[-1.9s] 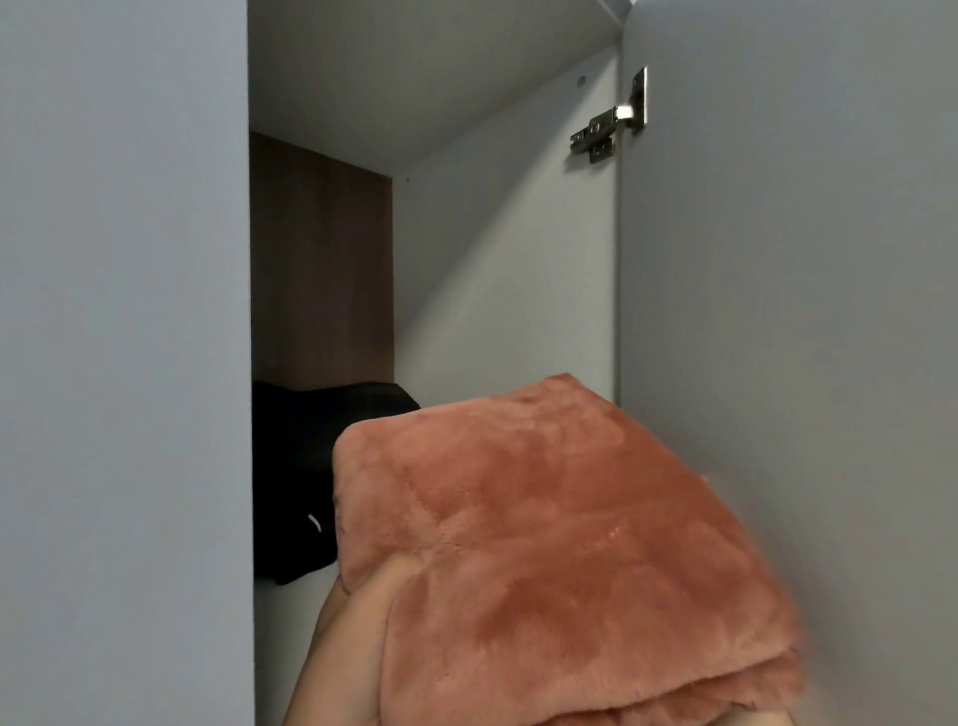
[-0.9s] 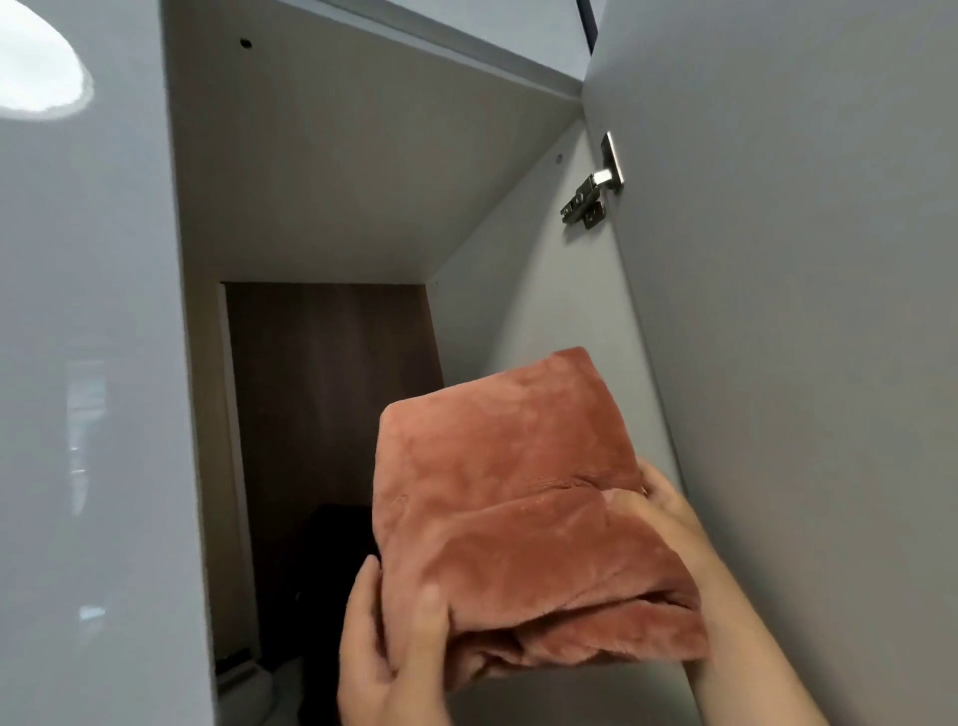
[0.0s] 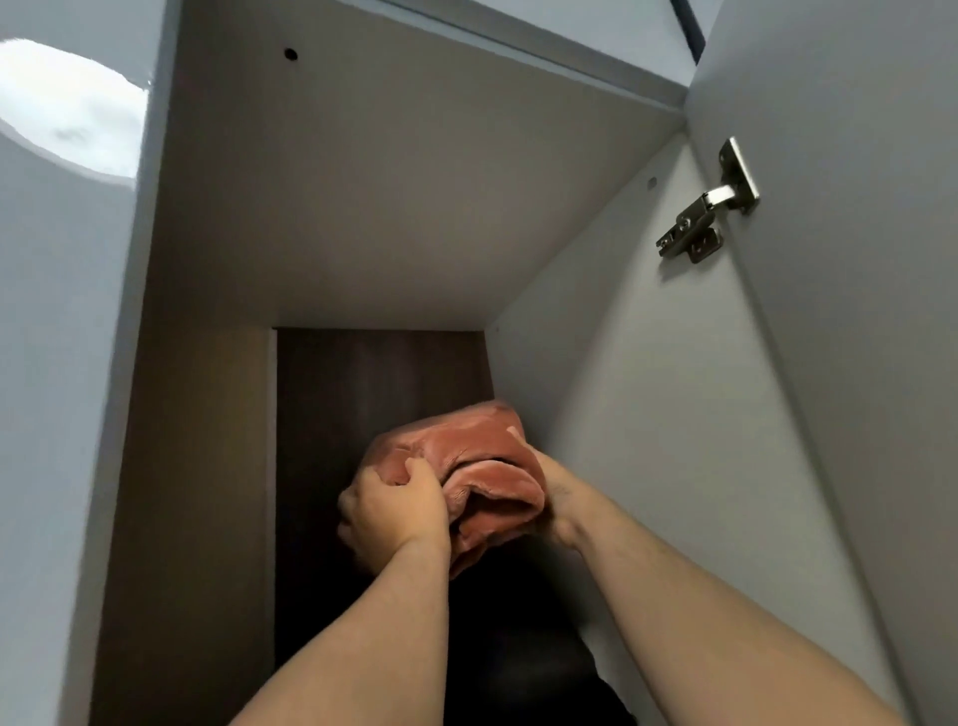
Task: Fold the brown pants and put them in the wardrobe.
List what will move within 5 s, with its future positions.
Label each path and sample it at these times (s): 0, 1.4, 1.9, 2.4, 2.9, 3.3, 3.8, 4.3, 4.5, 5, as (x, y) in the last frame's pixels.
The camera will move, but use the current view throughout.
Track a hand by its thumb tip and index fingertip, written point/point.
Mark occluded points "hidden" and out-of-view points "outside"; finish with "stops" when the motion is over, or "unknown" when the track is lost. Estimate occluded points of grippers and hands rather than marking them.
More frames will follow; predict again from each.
folded brown fleece pants: (467, 472) (458, 606) (453, 637) (461, 641) (494, 597) (424, 574) (495, 603) stops
left hand: (402, 459)/(376, 469) (450, 576)/(425, 553) (447, 595)/(401, 620) (461, 589)/(408, 621) (455, 548)/(450, 550) (504, 584)/(470, 550) outside/(579, 685) outside unknown
right hand: (490, 427)/(470, 460) (458, 567)/(449, 523) (448, 590)/(445, 600) (453, 602)/(451, 626) (499, 546)/(507, 524) (559, 584)/(568, 551) outside/(739, 663) unknown

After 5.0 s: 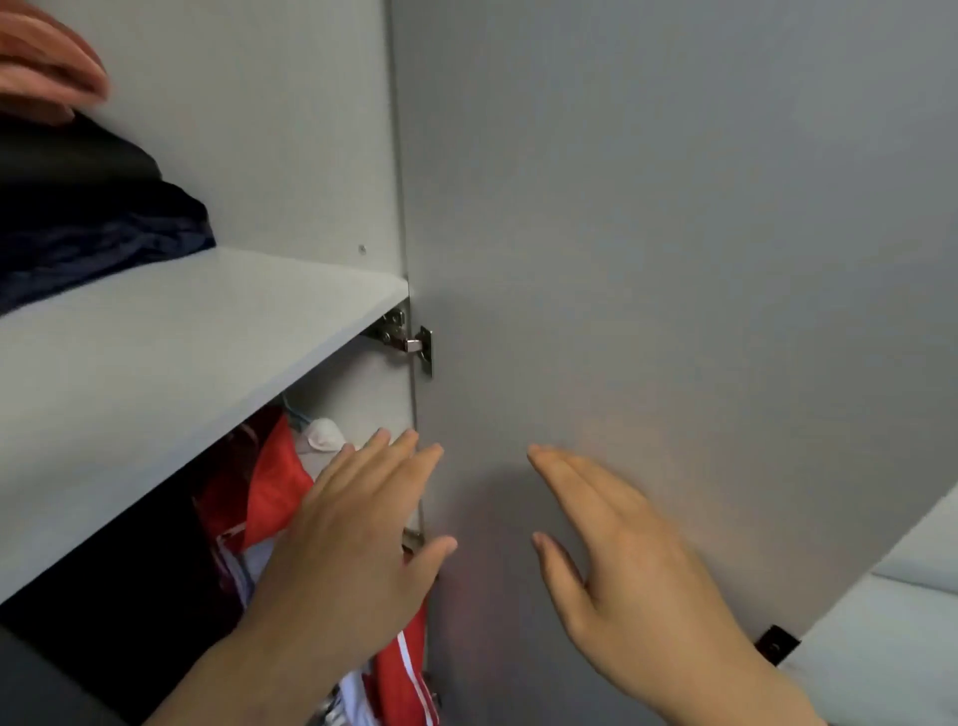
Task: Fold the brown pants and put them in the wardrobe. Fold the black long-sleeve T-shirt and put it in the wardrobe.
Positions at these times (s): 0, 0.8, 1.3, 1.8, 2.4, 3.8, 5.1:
left hand: (450, 556)/(437, 455) outside/(577, 621) outside outside outside unknown
right hand: (538, 553)/(533, 463) outside outside outside unknown

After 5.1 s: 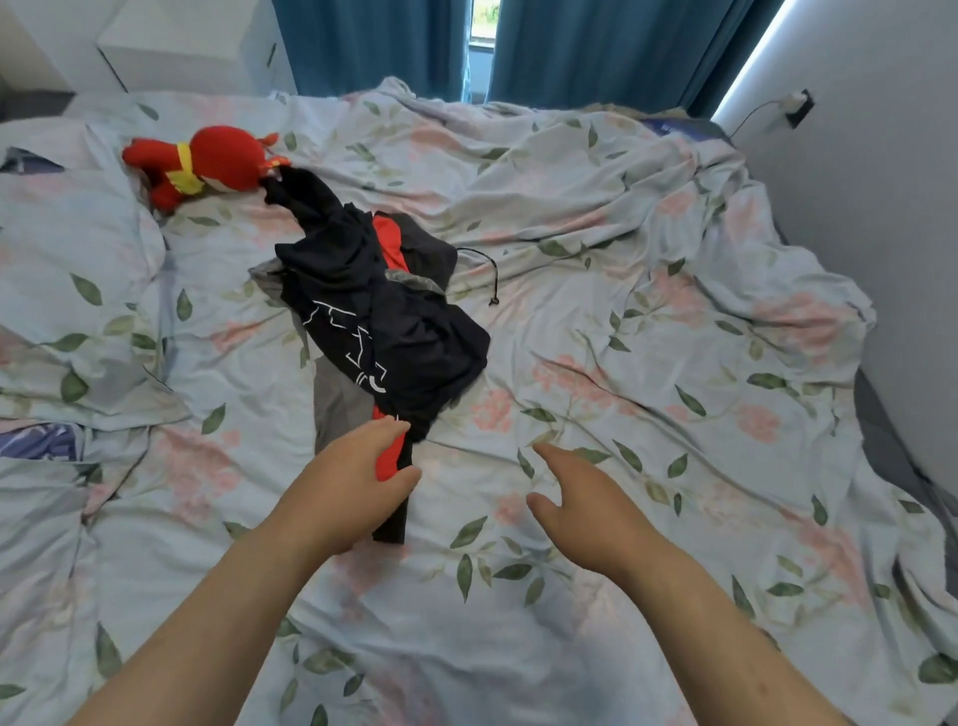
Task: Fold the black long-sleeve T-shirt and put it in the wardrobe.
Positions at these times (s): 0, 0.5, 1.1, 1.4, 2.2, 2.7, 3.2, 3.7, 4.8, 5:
black long-sleeve printed T-shirt: (374, 314) (374, 314) (378, 329) (390, 355) (414, 322) (377, 301) (621, 355) (336, 263) hidden hidden
left hand: (416, 465)/(407, 414) (456, 387)/(453, 349) (427, 410)/(432, 414) (426, 462)/(425, 458) outside unknown
right hand: (527, 487)/(534, 432) (483, 455)/(479, 441) (440, 358)/(457, 346) (461, 402)/(449, 389) outside unknown

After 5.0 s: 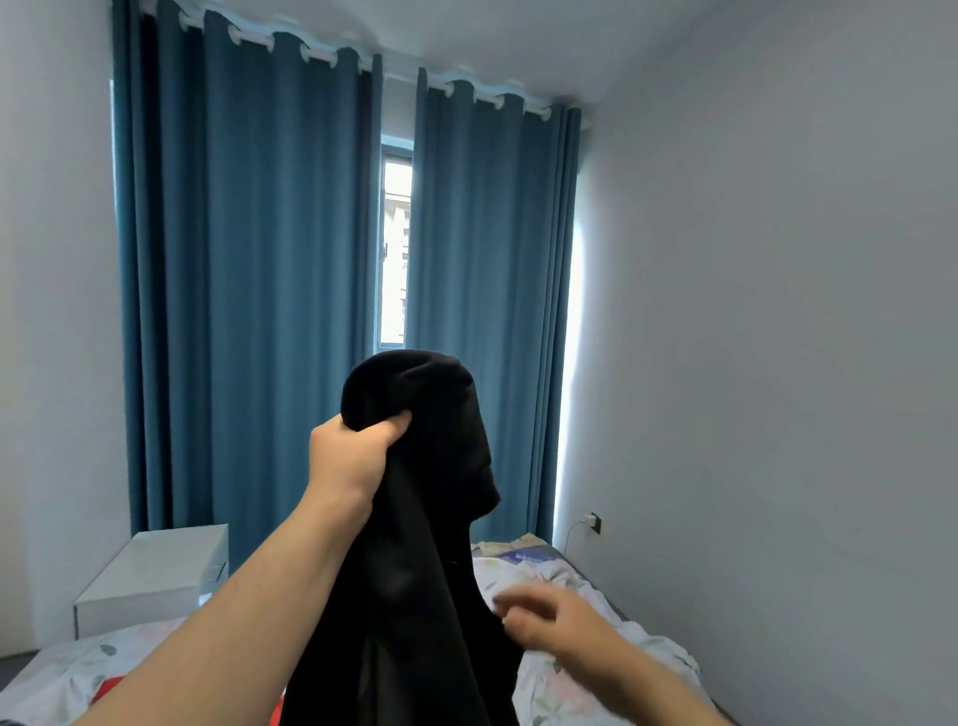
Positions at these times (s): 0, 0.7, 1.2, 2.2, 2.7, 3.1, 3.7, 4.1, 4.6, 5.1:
black long-sleeve printed T-shirt: (412, 584) (413, 575) (520, 564) (668, 547) (770, 560) (779, 529) (911, 521) outside outside outside
left hand: (410, 411)/(400, 411) (284, 462)/(266, 462) (374, 571)/(396, 531) (521, 351)/(506, 381) (589, 317)/(573, 353) (595, 329)/(567, 366) (613, 326)/(602, 365) (710, 391)/(746, 432) (873, 588)/(814, 608) outside
right hand: (496, 624)/(485, 601) (555, 418)/(544, 428) (522, 318)/(512, 330) (695, 384)/(689, 401) (743, 492)/(731, 502) (761, 397)/(767, 424) (862, 357)/(883, 384) outside outside outside

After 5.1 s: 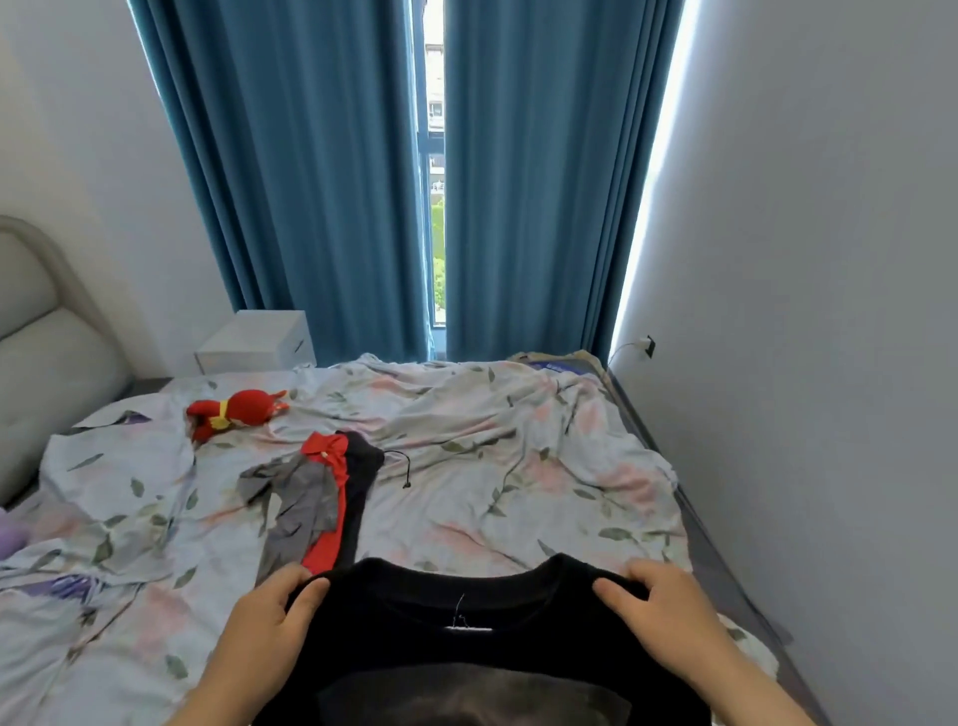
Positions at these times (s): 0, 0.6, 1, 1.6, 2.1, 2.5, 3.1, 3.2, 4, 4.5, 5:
black long-sleeve printed T-shirt: (472, 666) (452, 613) (457, 613) (461, 560) (464, 553) (463, 554) (464, 563) (464, 563) (502, 608) (543, 597) (557, 605)
left hand: (320, 586)/(314, 610) (374, 579)/(365, 592) (400, 571)/(394, 583) (411, 510)/(405, 515) (410, 508)/(407, 514) (411, 506)/(402, 516) (506, 547)/(504, 525) (526, 563)/(521, 540) (528, 567)/(516, 545) (554, 576)/(549, 552) (570, 560)/(573, 569)
right hand: (594, 583)/(632, 612) (537, 574)/(539, 587) (523, 567)/(526, 578) (516, 510)/(523, 517) (513, 505)/(518, 511) (539, 571)/(550, 558) (552, 595)/(561, 578) (552, 595)/(561, 578) (601, 661)/(605, 672) (688, 660)/(696, 666) (709, 616)/(726, 637)

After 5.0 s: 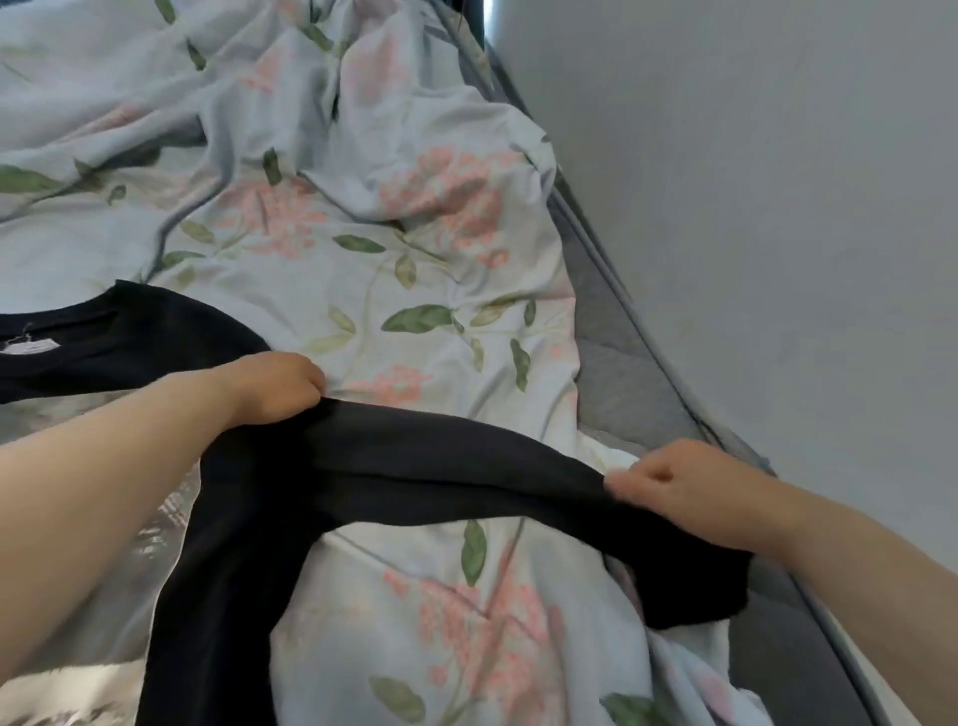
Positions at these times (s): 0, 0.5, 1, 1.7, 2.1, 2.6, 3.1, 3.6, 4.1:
black long-sleeve printed T-shirt: (195, 546) (164, 548) (161, 493) (152, 483) (165, 501) (183, 453) (444, 399) (527, 409) (510, 386)
left hand: (307, 392)/(311, 411) (285, 317)/(300, 321) (365, 394)/(306, 356) (366, 372)/(306, 347) (334, 330)/(320, 336) (414, 393)/(394, 356) (420, 411)/(383, 359) (421, 413)/(390, 343) (601, 479)/(562, 371)
right hand: (603, 475)/(636, 512) (635, 449)/(655, 464) (634, 426)/(644, 446) (492, 353)/(514, 369) (492, 361)/(504, 381) (482, 370)/(500, 379) (684, 468)/(703, 429) (832, 501)/(826, 498) (886, 443)/(850, 417)

